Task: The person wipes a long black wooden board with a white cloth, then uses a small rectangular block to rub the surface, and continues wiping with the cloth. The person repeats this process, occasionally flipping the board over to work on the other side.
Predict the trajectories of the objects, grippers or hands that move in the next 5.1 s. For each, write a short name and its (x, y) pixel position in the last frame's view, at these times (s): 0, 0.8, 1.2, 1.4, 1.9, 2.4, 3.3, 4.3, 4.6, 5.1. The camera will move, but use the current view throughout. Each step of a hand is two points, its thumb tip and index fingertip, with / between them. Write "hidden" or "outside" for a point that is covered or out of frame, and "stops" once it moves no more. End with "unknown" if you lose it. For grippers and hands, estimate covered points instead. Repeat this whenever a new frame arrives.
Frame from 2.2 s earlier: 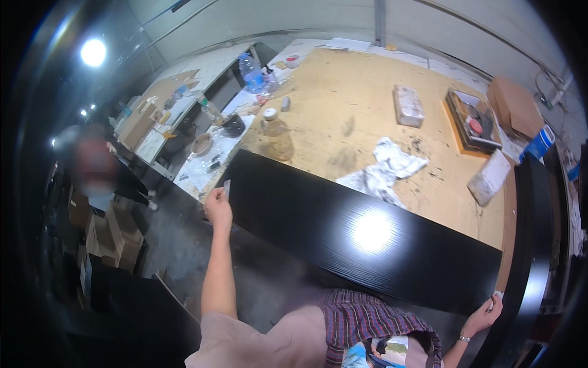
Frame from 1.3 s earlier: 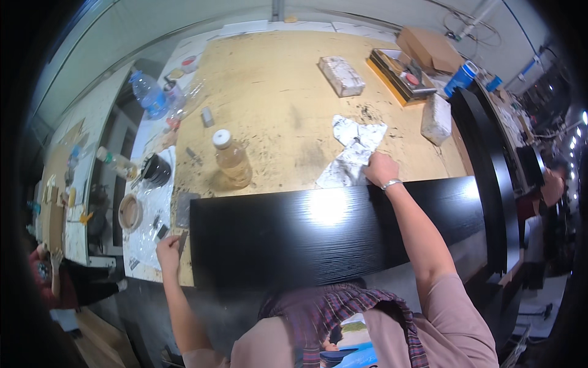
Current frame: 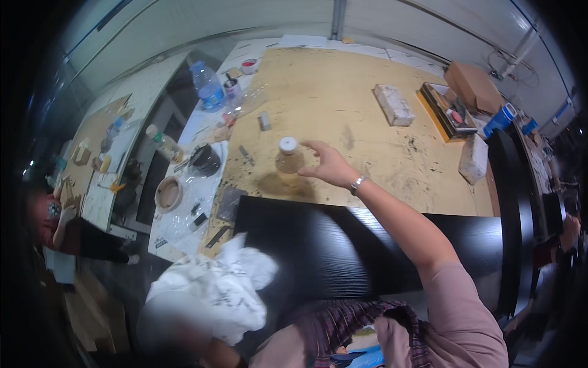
stained white cloth: (221, 290) (304, 246) (312, 245) (313, 245) (298, 251) (284, 250) (236, 254) (284, 240) (325, 251) (386, 256)
white-capped bottle of yellowish liquid: (289, 166) (347, 163) (364, 155) (358, 161) (327, 164) (341, 156) stops
left hand: (192, 298)/(180, 267) (286, 215)/(297, 208) (298, 214)/(309, 207) (297, 216)/(309, 210) (270, 238)/(283, 231) (329, 260)/(320, 234) (277, 253)/(265, 236) (354, 250)/(351, 225) (367, 293)/(376, 276) (402, 293)/(415, 281)
right hand: (300, 170)/(303, 145) (316, 199)/(317, 194) (325, 190)/(332, 185) (320, 196)/(327, 190) (311, 167)/(312, 162) (340, 161)/(348, 146) (392, 214)/(399, 221) (395, 211)/(400, 218) (393, 211)/(399, 218) (398, 215)/(399, 215)

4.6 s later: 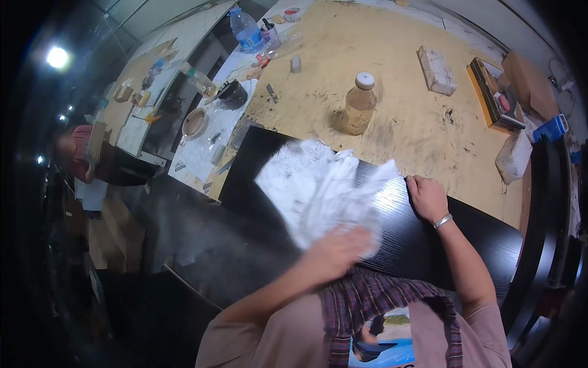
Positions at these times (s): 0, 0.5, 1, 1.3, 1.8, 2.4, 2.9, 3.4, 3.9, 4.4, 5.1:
stained white cloth: (322, 198) (383, 223) (469, 245) (474, 252) (488, 254) (479, 248) (487, 259) (492, 261) (496, 257) (492, 252) (447, 234)
left hand: (352, 257)/(367, 242) (389, 272)/(408, 264) (475, 258)/(493, 251) (465, 266)/(484, 261) (467, 287)/(482, 286) (480, 253)/(496, 242) (469, 291)/(485, 289) (477, 289)/(492, 289) (497, 273)/(507, 271) (501, 257)/(513, 250) (445, 256)/(465, 243)
right hand: (407, 178)/(414, 188) (411, 183)/(413, 184) (498, 278)/(500, 276) (501, 275)/(500, 273) (502, 275)/(500, 273) (499, 278)/(502, 271) (499, 276)/(502, 266) (501, 276)/(502, 264) (504, 279)/(500, 267) stops

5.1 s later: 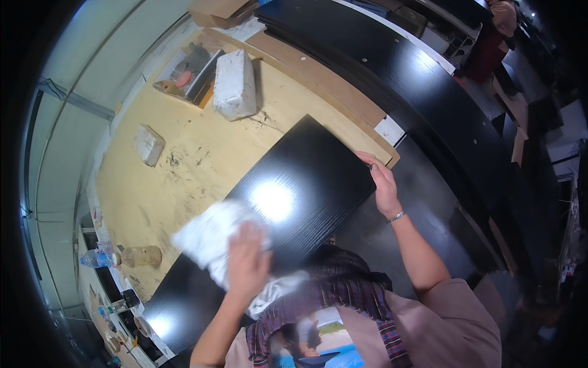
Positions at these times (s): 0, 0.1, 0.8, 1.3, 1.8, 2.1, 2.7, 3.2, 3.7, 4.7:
stained white cloth: (230, 253) (309, 189) (300, 194) (231, 249) (198, 286) (195, 300) (249, 225) (277, 205) (220, 286) (191, 339)
left hand: (266, 252)/(263, 225) (349, 225)/(362, 199) (337, 228)/(352, 203) (260, 241)/(240, 214) (239, 271)/(216, 254) (223, 303)/(201, 288) (304, 250)/(298, 218) (316, 218)/(318, 188) (194, 257)/(182, 241) (219, 344)/(201, 328)
right hand: (376, 163)/(360, 156) (374, 162)/(359, 154) (377, 162)/(358, 155) (383, 161)/(371, 154) (352, 135)/(360, 134) (347, 128)/(365, 130) (341, 131)/(353, 141) (335, 137)/(350, 149) (326, 147)/(342, 132) (343, 132)/(354, 116)

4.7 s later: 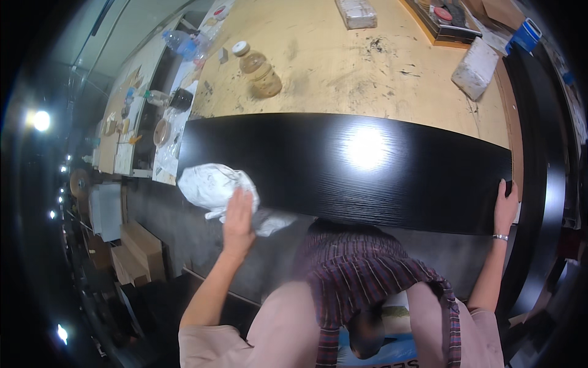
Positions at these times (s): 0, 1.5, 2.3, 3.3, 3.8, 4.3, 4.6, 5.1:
stained white cloth: (223, 193) (194, 223) (213, 249) (210, 227) (152, 176) (156, 162) stops
white-capped bottle of yellowish liquid: (258, 72) (273, 67) (239, 52) (228, 57) stops
small gray block with black face: hidden (183, 148) (183, 148) (175, 139) (186, 129) (188, 118) (192, 108) (193, 102)
left hand: (244, 220)/(250, 193) (181, 226)/(181, 219) (208, 245)/(208, 241) (206, 224)/(208, 220) (157, 158)/(156, 153) (183, 103)/(184, 103) (173, 103)/(174, 101) (176, 109)/(178, 107)
right hand: (503, 180)/(512, 179) (271, 63)/(286, 41) (227, 41)/(237, 30) (173, 137)/(172, 132) (185, 129)/(184, 126) (187, 115)/(188, 114) (192, 105)/(193, 104) (193, 99)/(193, 99)

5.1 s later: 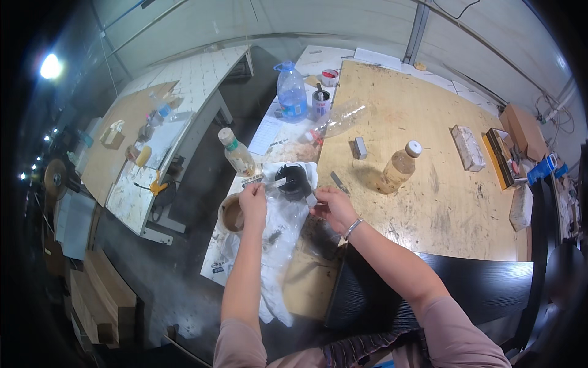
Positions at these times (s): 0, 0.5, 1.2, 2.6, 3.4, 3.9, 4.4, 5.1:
stained white cloth: (271, 281) (271, 281) (271, 281) (271, 281) (265, 293) (216, 343) (249, 355) (327, 307)
small gray block with black face: (309, 194) (302, 192) (304, 193) (341, 220) (360, 276) (341, 271) (357, 228) (371, 201)
flat metal stirring blade: (277, 183) (285, 193) (284, 194) (286, 177) stops
left hand: (262, 186)/(264, 184) (278, 203)/(281, 199) (278, 204)/(281, 204) (278, 182)/(275, 183) (256, 272)/(247, 264) (189, 342)/(179, 330) (225, 356)/(214, 339) (355, 260)/(344, 254)
right hand: (317, 192)/(315, 192) (310, 185)/(306, 184) (314, 188)/(308, 188) (352, 221)/(344, 217) (364, 284)/(359, 273) (354, 277)/(345, 272) (363, 236)/(357, 228) (373, 206)/(373, 204)

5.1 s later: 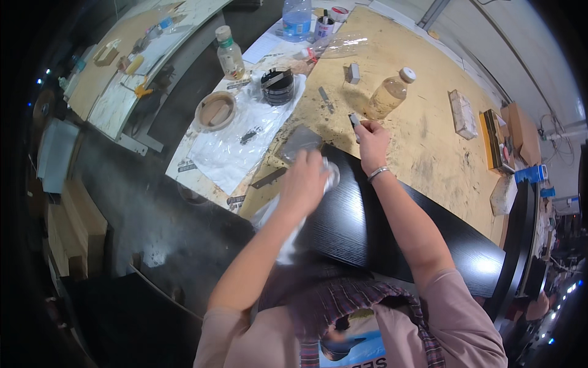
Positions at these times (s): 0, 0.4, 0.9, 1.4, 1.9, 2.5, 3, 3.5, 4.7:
stained white cloth: (289, 210) (292, 208) (297, 182) (263, 244) (254, 257) (248, 256) (237, 252) (236, 241) (470, 235)
small gray block with black face: (356, 122) (351, 123) (345, 122) (355, 119) (331, 145) (358, 152) (423, 190) (435, 198) (496, 244)
left hand: (329, 172)/(317, 163) (313, 170)/(302, 166) (319, 146)/(312, 142) (279, 220)/(271, 220) (249, 231)/(245, 229) (236, 230)/(233, 229) (216, 229)/(214, 228) (204, 201)/(200, 195) (471, 228)/(472, 226)
right hand: (357, 126)/(357, 126) (354, 128)/(355, 127) (347, 128)/(350, 127) (355, 124)/(359, 124) (335, 148)/(336, 144) (354, 156)/(361, 161) (421, 187)/(424, 196) (433, 200)/(435, 204) (495, 249)/(495, 249)

